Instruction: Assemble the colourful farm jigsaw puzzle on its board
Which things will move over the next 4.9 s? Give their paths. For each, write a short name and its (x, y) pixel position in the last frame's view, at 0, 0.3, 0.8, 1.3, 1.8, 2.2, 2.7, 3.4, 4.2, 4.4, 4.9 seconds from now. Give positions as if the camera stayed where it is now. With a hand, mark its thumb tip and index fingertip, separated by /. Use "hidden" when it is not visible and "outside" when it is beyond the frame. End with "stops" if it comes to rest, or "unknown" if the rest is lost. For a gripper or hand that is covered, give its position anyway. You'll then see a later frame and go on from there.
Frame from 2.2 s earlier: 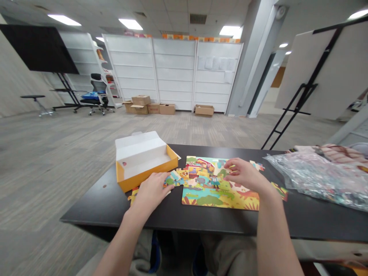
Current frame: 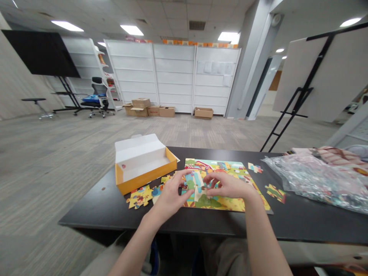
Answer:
green and blue tree puzzle piece: (194, 180) (198, 179) (206, 174) (231, 156) (213, 164) (214, 165) (215, 166) (223, 169) hidden hidden hidden
cream and green puzzle piece: (201, 195) (202, 196) (203, 198) (203, 198) (203, 198) (203, 198) (203, 198) (203, 198) (202, 195) (202, 195) (173, 183)
left hand: (192, 190)/(192, 173) (199, 188)/(194, 173) (198, 184)/(198, 175) (189, 181)/(194, 177) (191, 176)/(194, 174) (203, 172)/(203, 173) (198, 175)/(197, 174) (190, 173)/(193, 173) (198, 206)/(200, 190) (199, 204)/(201, 190) (171, 192)/(170, 180)
right hand: (207, 194)/(204, 186) (202, 177)/(200, 174) (211, 168)/(211, 164) (230, 154)/(232, 152) (214, 161)/(214, 159) (217, 163)/(216, 162) (218, 165)/(216, 162) (223, 173)/(220, 166) (207, 171)/(204, 171) (205, 175)/(202, 175) (207, 170)/(205, 171)

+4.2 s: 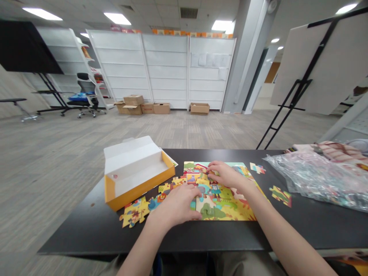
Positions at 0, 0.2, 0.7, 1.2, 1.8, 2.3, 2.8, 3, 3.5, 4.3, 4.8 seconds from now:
cream and green puzzle piece: (205, 206) (205, 206) (173, 197) (165, 202) (156, 208) stops
yellow and brown puzzle piece: hidden hidden hidden hidden (178, 184) (178, 184) (178, 184) (180, 183) (181, 183) (210, 182) (210, 178)
left hand: (201, 218)/(201, 199) (202, 215)/(203, 198) (170, 205)/(168, 190) (184, 217)/(183, 199) (200, 223)/(199, 203) (202, 219)/(200, 200) (168, 192)/(170, 187) (180, 192)/(181, 180) (181, 190)/(181, 177) (206, 197)/(209, 180) (186, 182)/(192, 178)
right hand: (208, 175)/(205, 175) (206, 181)/(203, 180) (208, 175)/(206, 175) (207, 193)/(199, 180) (207, 199)/(199, 194) (204, 196)/(198, 187) (204, 176)/(205, 180) (205, 171)/(207, 174) (211, 170)/(210, 172) (216, 186)/(213, 181) (210, 178)/(212, 174)

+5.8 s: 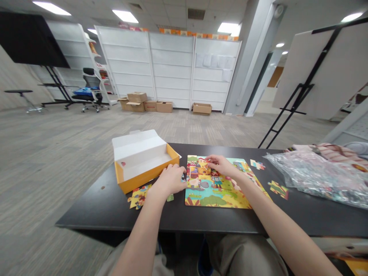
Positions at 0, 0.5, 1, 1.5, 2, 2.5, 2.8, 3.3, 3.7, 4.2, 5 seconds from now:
yellow and brown puzzle piece: (203, 167) (204, 166) (203, 168) (208, 168) (216, 167) (215, 159) (208, 161) (200, 169) (198, 171) stops
left hand: (186, 182)/(185, 173) (206, 185)/(202, 178) (207, 185)/(203, 179) (207, 185)/(202, 180) (206, 185)/(203, 180) (207, 185)/(203, 180) (203, 176)/(202, 168) (187, 165)/(191, 160) (190, 166)/(193, 164) (191, 176)/(194, 174) (191, 173)/(190, 173)
right hand: (207, 164)/(205, 162) (207, 165)/(204, 163) (207, 167)/(204, 165) (213, 167)/(209, 166) (212, 173)/(217, 168) (217, 161)/(221, 162) (212, 162)/(216, 164) (202, 167)/(206, 168) (203, 173)/(206, 174) (203, 174)/(206, 175) (202, 171)/(200, 168)

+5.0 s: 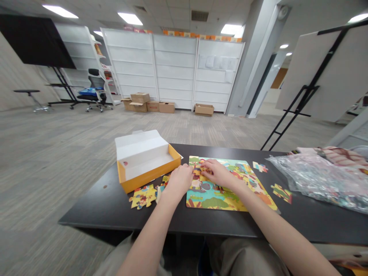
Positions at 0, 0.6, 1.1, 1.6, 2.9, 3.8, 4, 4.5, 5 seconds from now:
left hand: (192, 174)/(192, 174) (193, 174)/(191, 174) (197, 172)/(194, 166) (198, 174)/(196, 166) (199, 174)/(197, 168) (197, 172)/(195, 166) stops

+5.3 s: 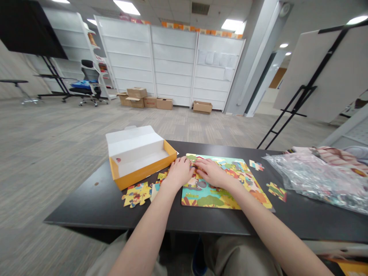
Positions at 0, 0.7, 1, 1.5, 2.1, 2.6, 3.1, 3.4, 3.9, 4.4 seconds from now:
left hand: (193, 168)/(190, 163) (193, 169)/(192, 163) (194, 169)/(192, 163) (194, 169)/(192, 164) (194, 171)/(192, 162) (195, 171)/(192, 163) (195, 171)/(192, 163) (199, 176)/(195, 171) (205, 182)/(196, 171) (205, 182)/(196, 171)
right hand: (198, 170)/(192, 167) (198, 170)/(192, 169) (198, 170)/(192, 169) (198, 170)/(193, 167) (198, 170)/(190, 165) (198, 170)/(192, 167) (197, 166)/(192, 166) (195, 162)/(194, 158) (194, 162)/(193, 155) (193, 162)/(191, 156)

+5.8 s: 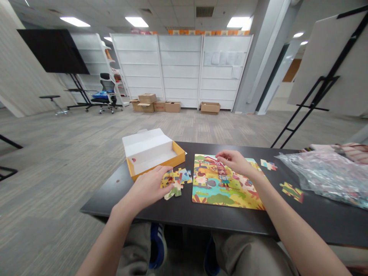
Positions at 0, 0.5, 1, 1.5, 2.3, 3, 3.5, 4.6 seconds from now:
cream and green puzzle piece: (174, 190) (174, 190) (171, 194) (208, 172) (211, 155) (211, 159) stops
yellow puzzle piece with cartoon figure: (167, 179) (177, 179) (176, 176) (176, 176) (176, 176) (176, 176) (176, 176) hidden
green, yellow and red puzzle piece: (292, 192) (292, 192) (292, 192) (292, 192) (292, 192) (292, 192) (292, 192) (250, 162)
left hand: (173, 183)/(172, 171) (178, 186)/(178, 176) (171, 202)/(175, 185) (205, 178)/(214, 163) (215, 180)/(206, 170) (214, 181)/(206, 170) (213, 181)/(206, 170) (197, 164)/(201, 162)
right hand: (217, 158)/(216, 161) (218, 159)/(217, 160) (217, 160)/(216, 161) (209, 173)/(202, 163) (209, 157)/(208, 152) (209, 161)/(207, 162) (260, 153)/(262, 158) (246, 164)/(251, 157)

